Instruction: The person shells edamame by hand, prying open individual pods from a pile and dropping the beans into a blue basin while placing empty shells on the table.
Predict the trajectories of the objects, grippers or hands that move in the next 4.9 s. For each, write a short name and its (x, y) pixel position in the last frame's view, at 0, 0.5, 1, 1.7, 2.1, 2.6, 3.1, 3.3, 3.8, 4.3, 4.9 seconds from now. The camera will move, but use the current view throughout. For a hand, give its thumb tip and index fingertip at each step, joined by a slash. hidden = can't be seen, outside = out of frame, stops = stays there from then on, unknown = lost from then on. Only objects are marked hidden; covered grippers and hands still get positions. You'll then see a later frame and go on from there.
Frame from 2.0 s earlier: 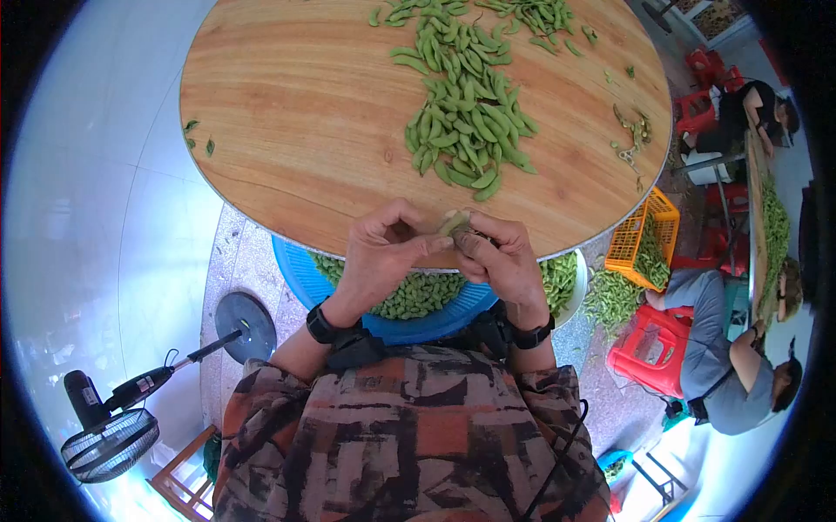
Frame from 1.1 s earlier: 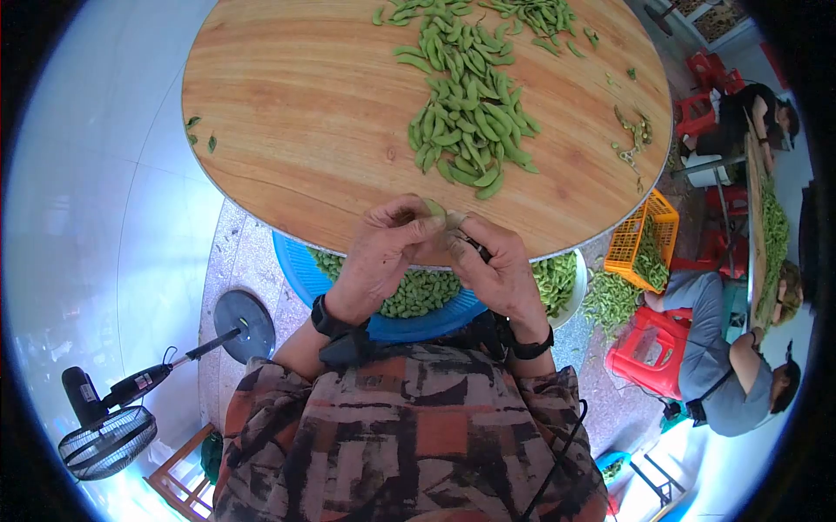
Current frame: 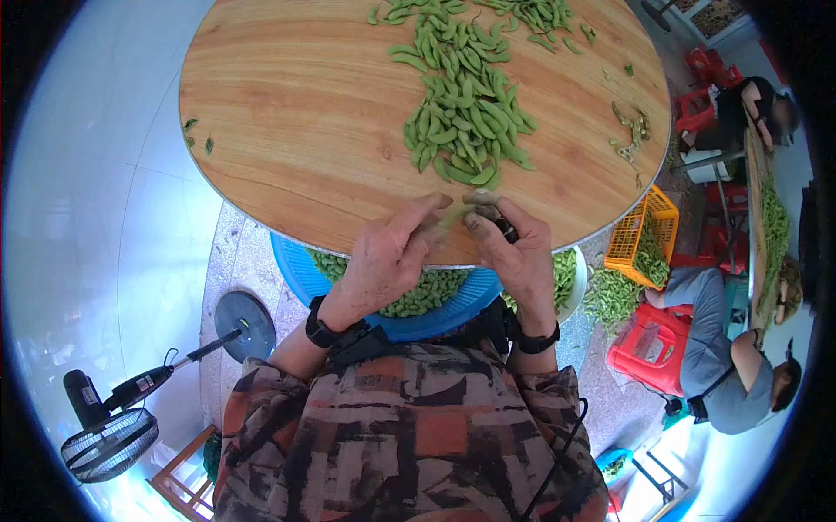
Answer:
green edamame pod: (452, 218) (460, 228) (495, 241) hidden hidden hidden hidden hidden hidden hidden hidden
green edamame pod: hidden hidden hidden hidden (484, 197) (475, 204) (471, 214) (468, 221) hidden hidden hidden
green edamame pod: hidden hidden hidden hidden hidden hidden hidden hidden (454, 226) (458, 216) (461, 207)
left hand: (432, 229)/(437, 204) (434, 252)/(440, 229) (409, 254)/(417, 225) (468, 188)/(465, 179) (469, 202)/(471, 198) (453, 207)/(455, 202) (470, 222)/(467, 221) (448, 224)/(451, 214) (439, 247)/(443, 230) (442, 239)/(441, 218) (446, 223)/(441, 214)
right hand: (474, 217)/(471, 201) (459, 233)/(452, 199) (500, 243)/(487, 219) (591, 261)/(596, 253) (517, 216)/(509, 195) (488, 216)/(476, 204) (483, 232)/(475, 216) (479, 229)/(475, 217) (591, 269)/(583, 257) (484, 224)/(470, 212) (471, 225)/(457, 226)

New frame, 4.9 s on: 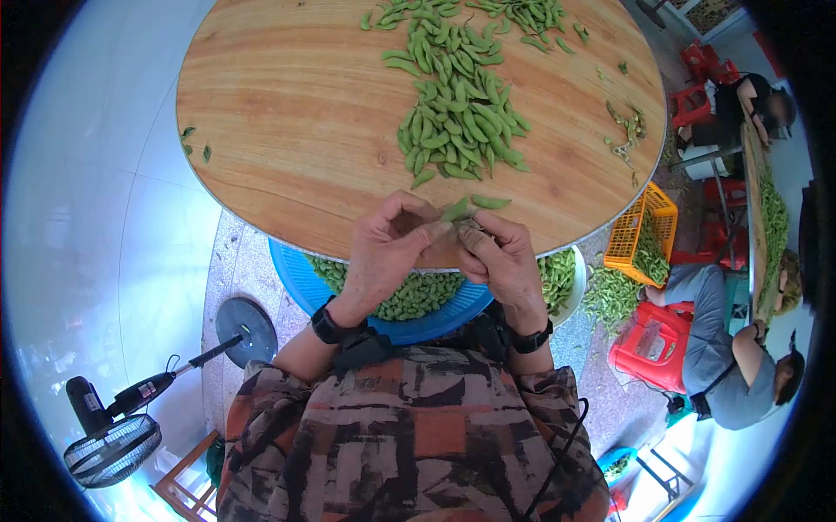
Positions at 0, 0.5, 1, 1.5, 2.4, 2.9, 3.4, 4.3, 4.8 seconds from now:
green edamame pod: (455, 210) (457, 223) (447, 221) (557, 266) hidden hidden hidden hidden hidden
green edamame pod: (491, 202) (491, 202) (491, 202) (491, 202) (473, 214) (468, 228) (445, 223) hidden hidden
green edamame pod: (422, 177) (422, 177) (422, 177) (422, 177) (422, 177) (422, 177) (422, 177) (422, 178) (446, 208)
left hand: (440, 226)/(435, 217) (436, 233)/(441, 210) (433, 233)/(436, 203) (425, 276)/(452, 253) (462, 228)/(461, 223) (459, 239)/(468, 235) (431, 228)/(442, 239) (415, 193)/(422, 176) (432, 214)/(432, 212)
right hand: (466, 227)/(451, 230) (469, 235)/(454, 232) (458, 239)/(456, 238) (564, 290)/(550, 280) (490, 223)/(474, 217) (486, 229)/(470, 222) (459, 236)/(453, 223) (581, 266)/(574, 248) (461, 217)/(446, 207)

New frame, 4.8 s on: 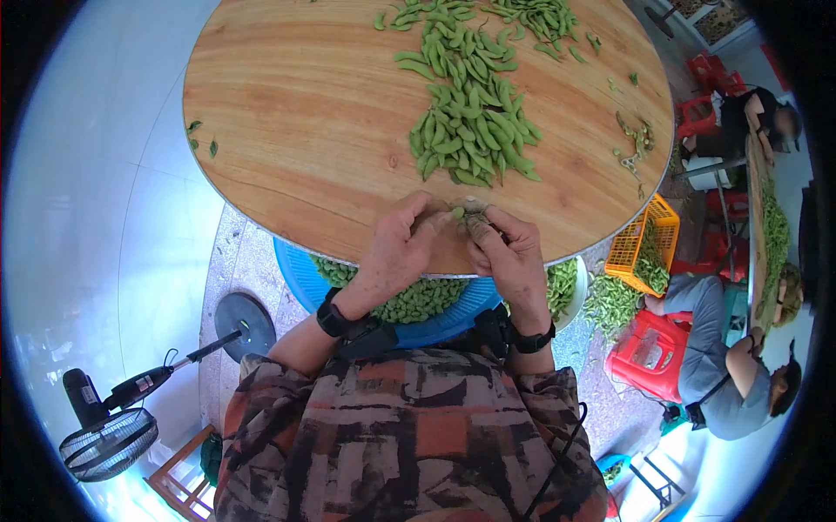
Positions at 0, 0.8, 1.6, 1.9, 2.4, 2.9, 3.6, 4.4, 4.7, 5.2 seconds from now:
green edamame pod: (458, 215) (458, 236) (465, 232) hidden hidden hidden hidden hidden hidden hidden
green edamame pod: hidden hidden hidden hidden (465, 188) (468, 207) (463, 214) (515, 248) hidden hidden
left hand: (444, 220)/(443, 218) (452, 240)/(445, 225) (426, 251)/(452, 234) (442, 225)/(459, 204) (462, 192)/(459, 177) (456, 220)/(453, 207) (454, 215)/(457, 197) (422, 252)/(451, 240) (428, 194)/(435, 171) (409, 184)/(419, 161)
right hand: (473, 225)/(458, 214) (470, 244)/(463, 233) (484, 237)/(475, 222) (589, 281)/(583, 273) (519, 225)/(508, 208) (477, 219)/(465, 226) (473, 226)/(464, 229) (525, 258)/(516, 250) (585, 272)/(583, 265) (491, 226)/(477, 209)

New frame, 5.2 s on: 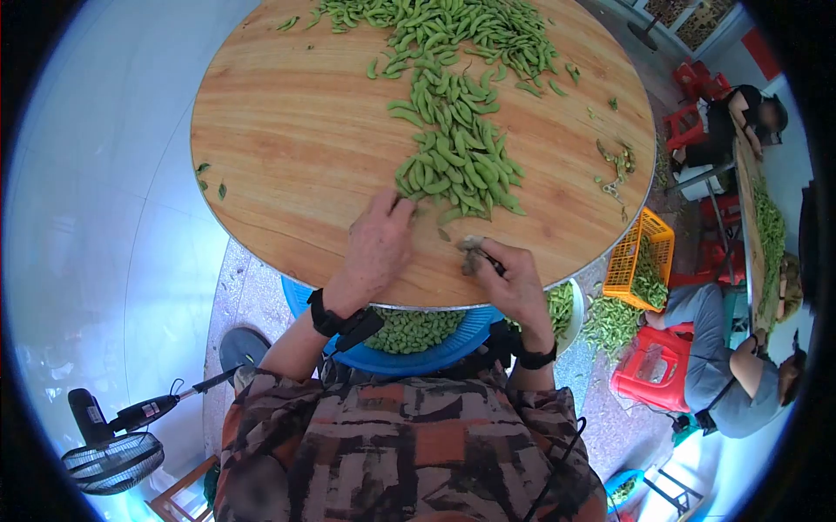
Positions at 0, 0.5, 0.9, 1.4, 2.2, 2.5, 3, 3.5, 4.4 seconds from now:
green edamame pod: (418, 213) (439, 231) (445, 243) (444, 233) (438, 231) (440, 240) (541, 274) hidden hidden
left hand: (404, 225)/(412, 205) (420, 238)/(426, 227) (430, 250)/(439, 246) (444, 242)/(440, 234) (426, 230)/(444, 218) (430, 234)/(450, 215) (418, 294)/(436, 295) (449, 225)/(457, 204) (444, 242)/(440, 238)
right hand: (478, 261)/(465, 246) (452, 242)/(440, 229) (466, 242)/(451, 237) (464, 244)/(455, 229) (450, 246)/(450, 228) (457, 244)/(455, 226) (557, 278)/(548, 268) (563, 272)/(553, 258) (476, 239)/(461, 231)

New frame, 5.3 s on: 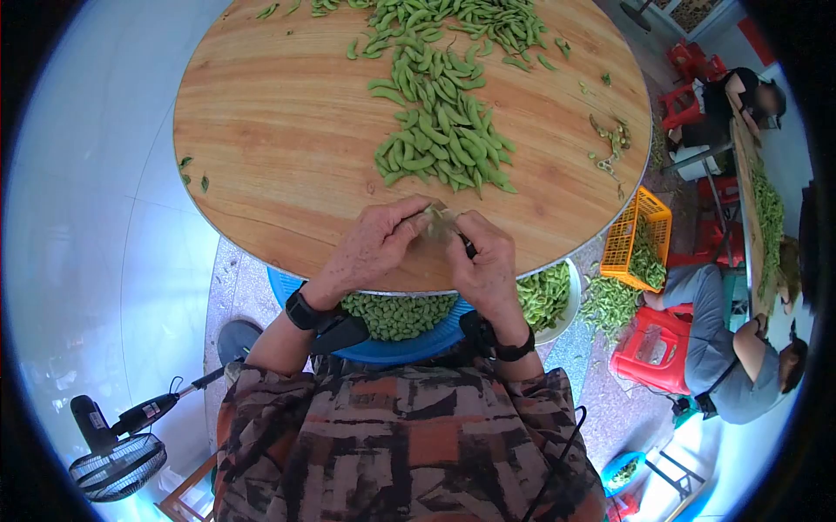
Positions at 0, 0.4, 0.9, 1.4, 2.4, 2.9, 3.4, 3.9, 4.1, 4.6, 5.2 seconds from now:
green edamame pod: (435, 218) (422, 202) (423, 206) (426, 224) (448, 224) hidden hidden hidden hidden hidden hidden
green edamame pod: hidden hidden hidden hidden hidden hidden (424, 219) (431, 232) (437, 233) (432, 228) (433, 227)
left hand: (430, 224)/(428, 220) (421, 214)/(433, 202) (431, 227)/(436, 206) (411, 223)/(428, 227) (413, 241)/(435, 235) (395, 184)/(399, 163) (412, 221)/(418, 222) (413, 232)/(419, 229) (421, 237)/(429, 230) (422, 237)/(431, 250) (417, 232)/(435, 222)
right hand: (454, 236)/(448, 224) (434, 226)/(434, 203) (438, 227)/(437, 215) (448, 227)/(446, 237) (461, 235)/(458, 215) (574, 268)/(569, 257) (446, 223)/(431, 213) (451, 227)/(435, 220) (456, 229)/(440, 223) (446, 241)/(438, 228) (450, 233)/(446, 224)

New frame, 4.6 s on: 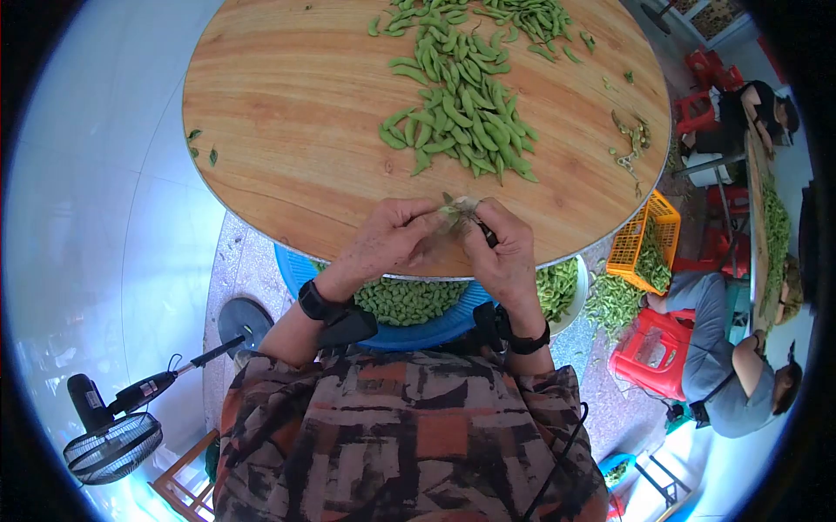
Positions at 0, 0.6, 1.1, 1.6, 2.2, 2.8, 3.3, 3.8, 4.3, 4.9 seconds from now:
green edamame pod: hidden hidden hidden hidden hidden hidden hidden (511, 106) (476, 195) (473, 218)
left hand: (442, 220)/(450, 235) (436, 215)/(455, 206) (441, 215)/(463, 206) (440, 234)/(462, 222) (425, 257)/(412, 191) (532, 295)/(550, 230) (553, 182)/(558, 173) (515, 134)/(515, 123) (449, 210)/(449, 200) (447, 237)/(447, 229)
right hand: (467, 226)/(460, 212) (471, 218)/(468, 209) (474, 226)/(472, 217) (470, 222)/(469, 207) (593, 275)/(590, 269) (597, 278)/(593, 263) (637, 264)/(637, 246) (590, 226)/(583, 210) (484, 210)/(470, 210) (493, 217)/(479, 219)

